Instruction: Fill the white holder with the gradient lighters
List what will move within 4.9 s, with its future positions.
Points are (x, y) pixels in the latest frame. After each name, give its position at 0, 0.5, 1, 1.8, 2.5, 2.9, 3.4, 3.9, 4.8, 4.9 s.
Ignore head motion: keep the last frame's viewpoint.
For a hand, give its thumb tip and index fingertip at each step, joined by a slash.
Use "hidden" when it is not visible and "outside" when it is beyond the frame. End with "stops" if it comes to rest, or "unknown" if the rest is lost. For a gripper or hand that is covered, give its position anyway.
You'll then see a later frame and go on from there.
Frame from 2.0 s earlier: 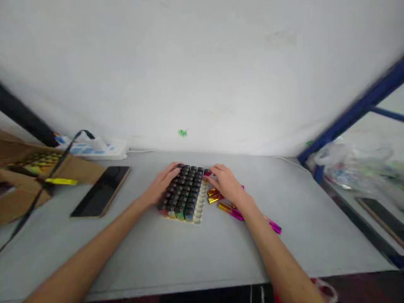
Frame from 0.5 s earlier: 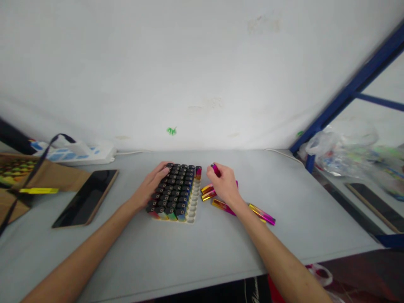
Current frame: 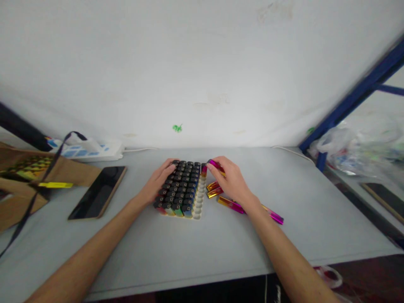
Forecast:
magenta-gold gradient lighter: (216, 166) (204, 173) stops
magenta-gold gradient lighter: (213, 186) (213, 186) (213, 186) (225, 170) (229, 163) (229, 166) (223, 167) (208, 172) (203, 176) (203, 176)
right hand: (209, 164)/(208, 169) (205, 171)/(209, 177) (205, 173)/(211, 178) (219, 166)/(221, 166) (218, 157)/(225, 172) (219, 160)/(226, 174) (212, 162)/(219, 174) (205, 169)/(213, 178) (214, 194)/(217, 191) (216, 195)/(219, 193)

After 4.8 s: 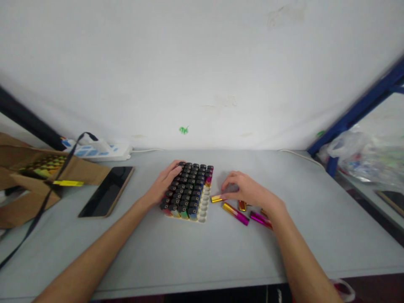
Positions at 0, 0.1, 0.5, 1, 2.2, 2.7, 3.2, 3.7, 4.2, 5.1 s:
magenta-gold gradient lighter: (222, 198) (222, 197) (227, 177) (227, 169) (230, 174) (232, 174) (228, 171) (213, 182) (210, 185) (208, 183)
right hand: (219, 197)/(222, 195) (221, 198)/(224, 197) (221, 176)/(223, 179) (220, 168)/(223, 177) (222, 172)/(229, 183) (221, 167)/(230, 181) (219, 168)/(224, 177) (212, 179)/(220, 190) (209, 185)/(213, 186) (225, 215)/(230, 211)

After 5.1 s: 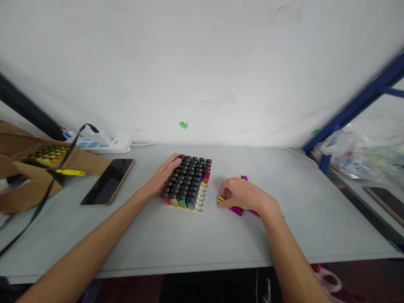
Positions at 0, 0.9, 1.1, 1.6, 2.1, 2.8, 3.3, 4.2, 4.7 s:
magenta-gold gradient lighter: (230, 205) (226, 169) (221, 167) (227, 165) (231, 167) (214, 174) (208, 178) (205, 177) (205, 177)
magenta-gold gradient lighter: hidden hidden hidden hidden hidden hidden hidden (248, 189) (237, 161)
right hand: (222, 205)/(226, 202) (217, 169)/(219, 167) (216, 165)/(219, 171) (218, 161)/(226, 177) (222, 164)/(230, 177) (209, 168)/(221, 183) (205, 178)/(211, 188) (240, 178)/(246, 175) (228, 158)/(230, 166)

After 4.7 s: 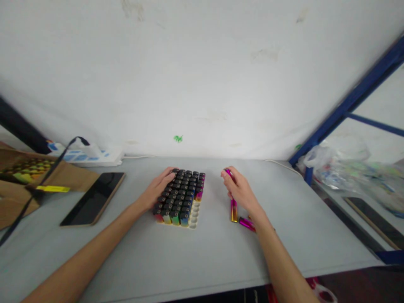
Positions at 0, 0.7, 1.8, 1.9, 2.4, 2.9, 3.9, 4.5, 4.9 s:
magenta-gold gradient lighter: (230, 176) (216, 184) (198, 200) (199, 201) (198, 203) (197, 197) stops
magenta-gold gradient lighter: (234, 210) (234, 210) (234, 210) (234, 210) (234, 210) (229, 203) (221, 186) (202, 203) (195, 205)
right hand: (222, 173)/(223, 181) (204, 180)/(212, 190) (195, 199)/(204, 210) (195, 198)/(204, 211) (194, 207)/(203, 214) (228, 204)/(229, 198) (215, 185)/(222, 195) (203, 200)/(213, 209) (199, 206)/(205, 214)

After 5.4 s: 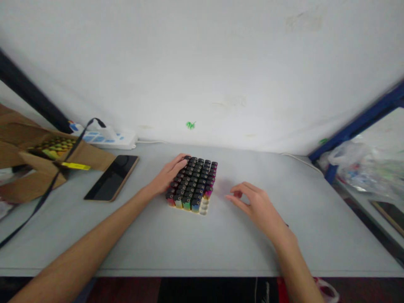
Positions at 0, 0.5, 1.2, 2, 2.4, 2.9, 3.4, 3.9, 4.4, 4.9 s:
magenta-gold gradient lighter: (271, 216) (268, 209) (230, 171) (231, 177) (221, 192) (208, 198) stops
magenta-gold gradient lighter: (271, 217) (271, 217) (271, 217) (271, 217) (271, 217) (271, 217) (266, 222) (238, 181) (235, 167) (238, 173)
right hand: (227, 197)/(229, 198) (261, 210)/(259, 207) (223, 164)/(225, 180) (230, 165)/(222, 176) (219, 186)/(222, 187) (205, 202)/(209, 201) (259, 209)/(262, 208) (228, 172)/(225, 172) (227, 167)/(228, 171) (227, 169)/(232, 183)

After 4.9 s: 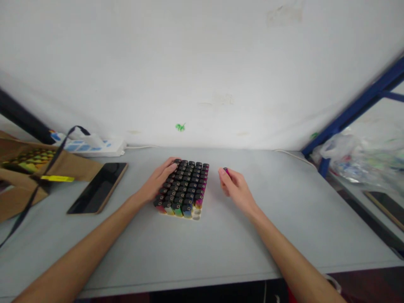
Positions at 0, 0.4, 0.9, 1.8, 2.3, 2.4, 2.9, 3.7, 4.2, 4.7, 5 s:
magenta-gold gradient lighter: (227, 174) (227, 179) (219, 186) (201, 206) (195, 210) stops
left hand: (178, 164)/(185, 162) (177, 164)/(184, 163) (178, 164)/(185, 164) (177, 165)/(184, 165) (178, 165)/(184, 166) (176, 164)/(183, 165) (143, 157)/(156, 162) (141, 157)/(154, 170) (154, 174)/(169, 173) (143, 206)/(147, 184) (116, 189)/(93, 180)
right hand: (218, 170)/(225, 185) (217, 175)/(226, 188) (214, 181)/(223, 190) (196, 211)/(204, 214) (192, 210)/(203, 197) (180, 214)/(187, 184) (215, 164)/(211, 162) (209, 167)/(205, 171) (208, 167)/(204, 177) (203, 152)/(199, 155) (222, 156)/(216, 163)

